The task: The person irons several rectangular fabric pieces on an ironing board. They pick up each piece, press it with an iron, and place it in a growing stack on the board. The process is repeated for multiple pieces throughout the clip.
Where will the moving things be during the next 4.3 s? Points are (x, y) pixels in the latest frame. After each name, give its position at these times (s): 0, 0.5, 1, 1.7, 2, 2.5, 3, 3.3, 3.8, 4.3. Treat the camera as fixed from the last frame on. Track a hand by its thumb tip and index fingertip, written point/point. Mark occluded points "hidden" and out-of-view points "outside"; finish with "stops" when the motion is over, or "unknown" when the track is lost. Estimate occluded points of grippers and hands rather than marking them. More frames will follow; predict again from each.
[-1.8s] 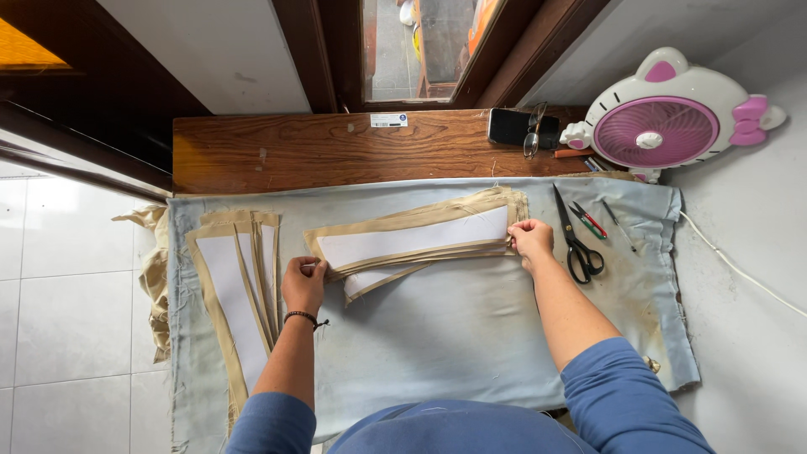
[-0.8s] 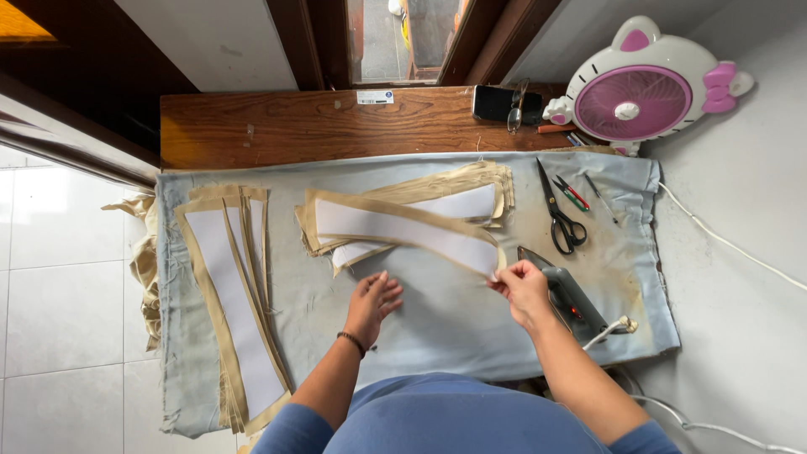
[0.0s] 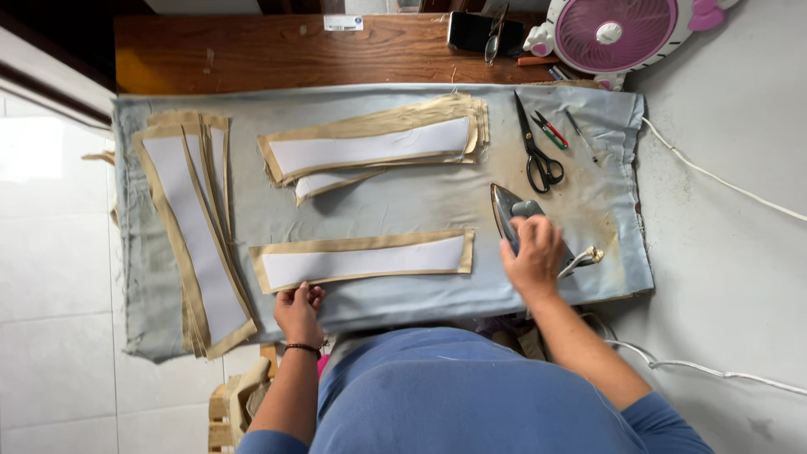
dark gray clothes iron: (523, 227) (480, 251) (385, 268) (264, 276) (259, 274) (267, 290) (274, 284) (334, 274) (426, 262) (437, 265)
tan fabric strip with white interfacing: (363, 261) (359, 267) (343, 269) stops
left hand: (305, 284)/(300, 286) (291, 284)/(289, 290) (262, 294)/(261, 297) (225, 323)/(227, 320) (220, 331)/(221, 327) (220, 336)/(221, 330) (234, 332)/(235, 327) (286, 313)/(278, 294) (309, 317)/(294, 294) (318, 325)/(298, 301)
right hand: (504, 242)/(515, 223) (473, 253)/(495, 241) (381, 276)/(398, 257) (250, 280)/(271, 260) (245, 274)/(266, 255) (264, 304)/(273, 282) (267, 290)/(282, 269) (329, 283)/(345, 263) (424, 274)/(441, 253) (434, 278)/(450, 258)

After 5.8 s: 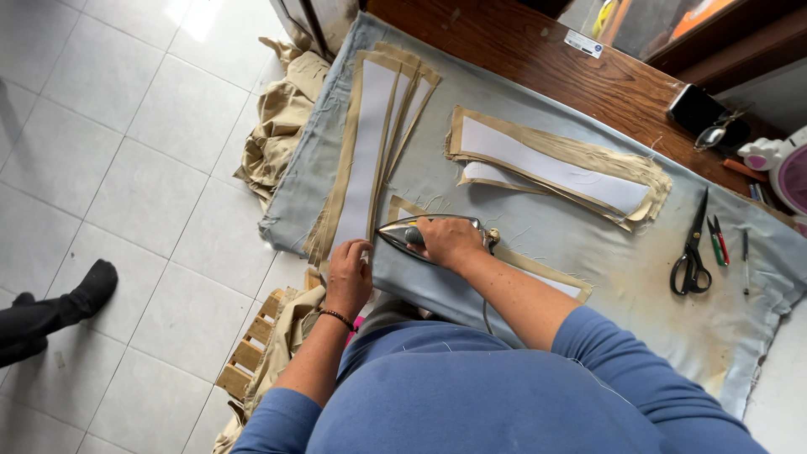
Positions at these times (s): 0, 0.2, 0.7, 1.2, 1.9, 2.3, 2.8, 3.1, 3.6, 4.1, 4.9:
dark gray clothes iron: (426, 240) (453, 244) (576, 292) (624, 309) (645, 309) stops
tan fabric strip with white interfacing: (485, 262) (485, 262) (482, 260) (487, 263) (454, 255) (399, 187) (370, 161) (371, 173) (362, 168) stops
tan fabric strip with white interfacing: (552, 165) (552, 165) (552, 165) (552, 165) (552, 165) (552, 165) (552, 165) (552, 165) (552, 165) (546, 165) (555, 187)
left hand: (361, 265)/(370, 249) (377, 243)/(384, 222) (410, 226)/(386, 197) (416, 230)/(405, 230) (371, 240)/(370, 233) (320, 259)/(310, 253) (333, 261)/(332, 259) (335, 261)/(326, 269) (352, 212)/(349, 199) (435, 213)/(439, 205) (549, 199)/(537, 204)
right hand: (414, 248)/(430, 235) (439, 247)/(461, 241) (570, 282)/(597, 291) (619, 294)/(648, 306) (542, 278)/(547, 272) (478, 122)/(484, 98) (382, 53)/(373, 38) (425, 104)/(419, 89) (596, 195)/(601, 184) (630, 200)/(651, 205) (618, 268)/(636, 266)

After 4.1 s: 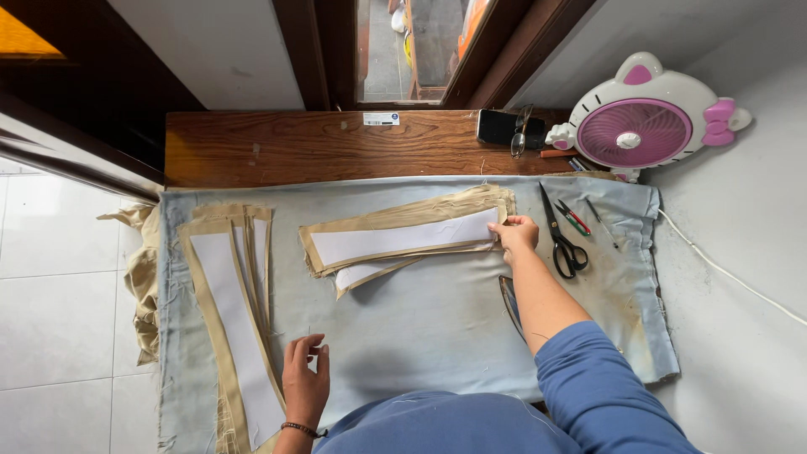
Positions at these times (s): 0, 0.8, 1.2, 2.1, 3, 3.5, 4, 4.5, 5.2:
dark gray clothes iron: (516, 306) (516, 306) (516, 306) (526, 354) (434, 359) (388, 367) (346, 365) (341, 375) (338, 369)
tan fabric strip with white interfacing: (403, 237) (417, 260) (412, 329) (408, 353) (399, 349) (408, 345) stops
left hand: (323, 349)/(323, 339) (415, 279)/(413, 279) (352, 329)/(338, 327) (331, 370)/(323, 373) (315, 382)/(310, 383) (311, 392)/(309, 388) (311, 393)/(308, 389) (303, 406)/(298, 395) (291, 425)/(274, 415)
right hand: (488, 226)/(506, 222) (505, 302)/(519, 288) (507, 347)/(507, 333) (522, 368)/(539, 350) (428, 371)/(441, 352) (376, 382)/(390, 362) (328, 376)/(343, 355) (326, 391)/(341, 368) (317, 380)/(335, 357)

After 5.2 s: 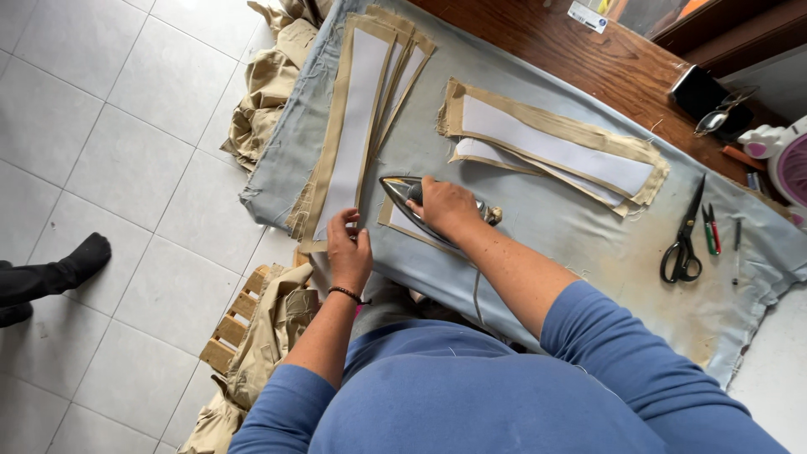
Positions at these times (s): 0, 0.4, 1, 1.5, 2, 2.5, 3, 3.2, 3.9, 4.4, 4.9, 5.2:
dark gray clothes iron: (426, 211) (449, 234) (509, 266) (540, 282) (551, 294) (518, 277) (549, 277) (562, 285) (472, 250) (432, 231) (423, 214) (418, 219)
left hand: (361, 231)/(354, 213) (376, 235)/(385, 220) (410, 253)/(411, 226) (451, 270)/(446, 234) (451, 270)/(447, 232) (398, 221)/(387, 204) (397, 216)/(383, 203) (391, 214)/(377, 199) (365, 223)/(356, 210) (337, 227)/(332, 213) (326, 224)/(322, 211) (331, 223)/(328, 211)
right hand: (410, 203)/(432, 197) (434, 237)/(455, 229) (497, 272)/(523, 267) (529, 287)/(556, 283) (540, 307)/(563, 298) (502, 285)/(523, 279) (537, 281)/(560, 279) (552, 289)/(577, 287) (459, 254)/(480, 245) (420, 233)/(437, 224) (408, 206)/(430, 201) (404, 207)/(425, 204)

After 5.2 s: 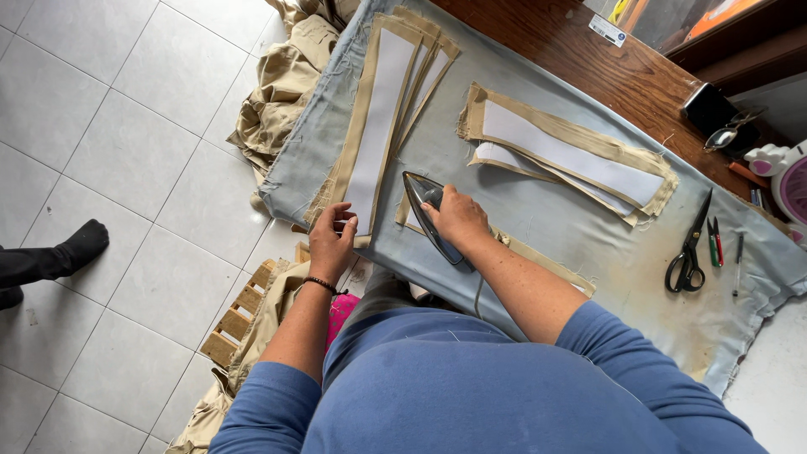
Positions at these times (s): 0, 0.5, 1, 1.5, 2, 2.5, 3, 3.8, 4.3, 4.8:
dark gray clothes iron: (438, 218) (440, 232) (478, 247) (528, 272) (560, 286) (592, 297) (642, 318) hidden hidden hidden
tan fabric strip with white interfacing: (490, 253) (490, 253) (490, 253) (486, 245) (476, 243) (477, 244) (494, 251) (439, 209) (397, 145) (377, 129)
left hand: (352, 218)/(349, 206) (374, 220)/(371, 208) (409, 243)/(415, 219) (412, 210)/(394, 197) (406, 209)/(397, 206) (413, 210)/(399, 207) (440, 216)/(423, 204) (352, 236)/(346, 230) (346, 244)/(345, 244) (347, 238)/(345, 247)
right hand: (427, 206)/(447, 203) (431, 228)/(446, 223) (474, 242)/(491, 240) (529, 269)/(546, 269) (565, 281)/(584, 284) (603, 289)/(621, 296) (645, 299)/(673, 298) (543, 188)/(541, 176) (436, 22)/(429, 10) (394, 16)/outside

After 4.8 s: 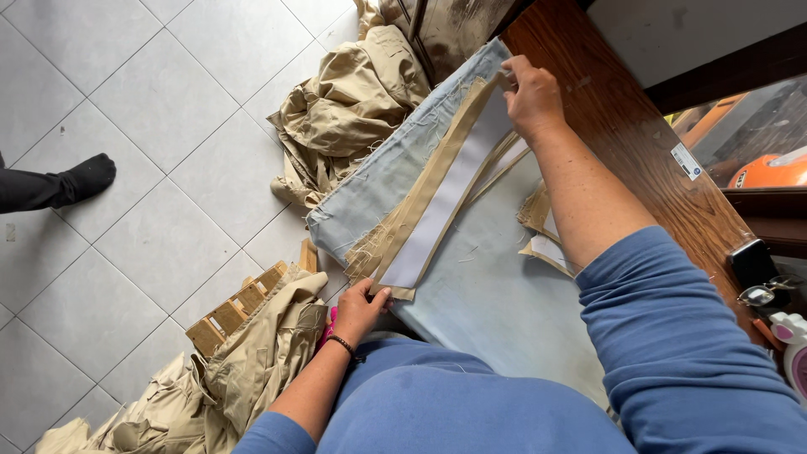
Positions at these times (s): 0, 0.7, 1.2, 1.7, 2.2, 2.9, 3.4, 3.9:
dark gray clothes iron: hidden hidden (619, 422) (619, 422) (619, 422) (619, 422) (637, 436) (573, 401)
tan fabric strip with white interfacing: (621, 266) (621, 266) (618, 272) (630, 272) (633, 290) (545, 357) (546, 363) (547, 367)
left hand: (389, 291)/(384, 299) (446, 247)/(445, 243) (567, 222)/(550, 207) (571, 217)/(563, 213) (573, 226)/(563, 224) (477, 292)/(474, 280) (473, 301)/(472, 279) (464, 299)/(459, 268)
right hand: (509, 94)/(503, 70) (612, 263)/(617, 254) (666, 325)/(683, 333) (679, 328)/(683, 333) (703, 359)/(705, 346) (613, 441)/(628, 438) outside (579, 418)/(598, 422)

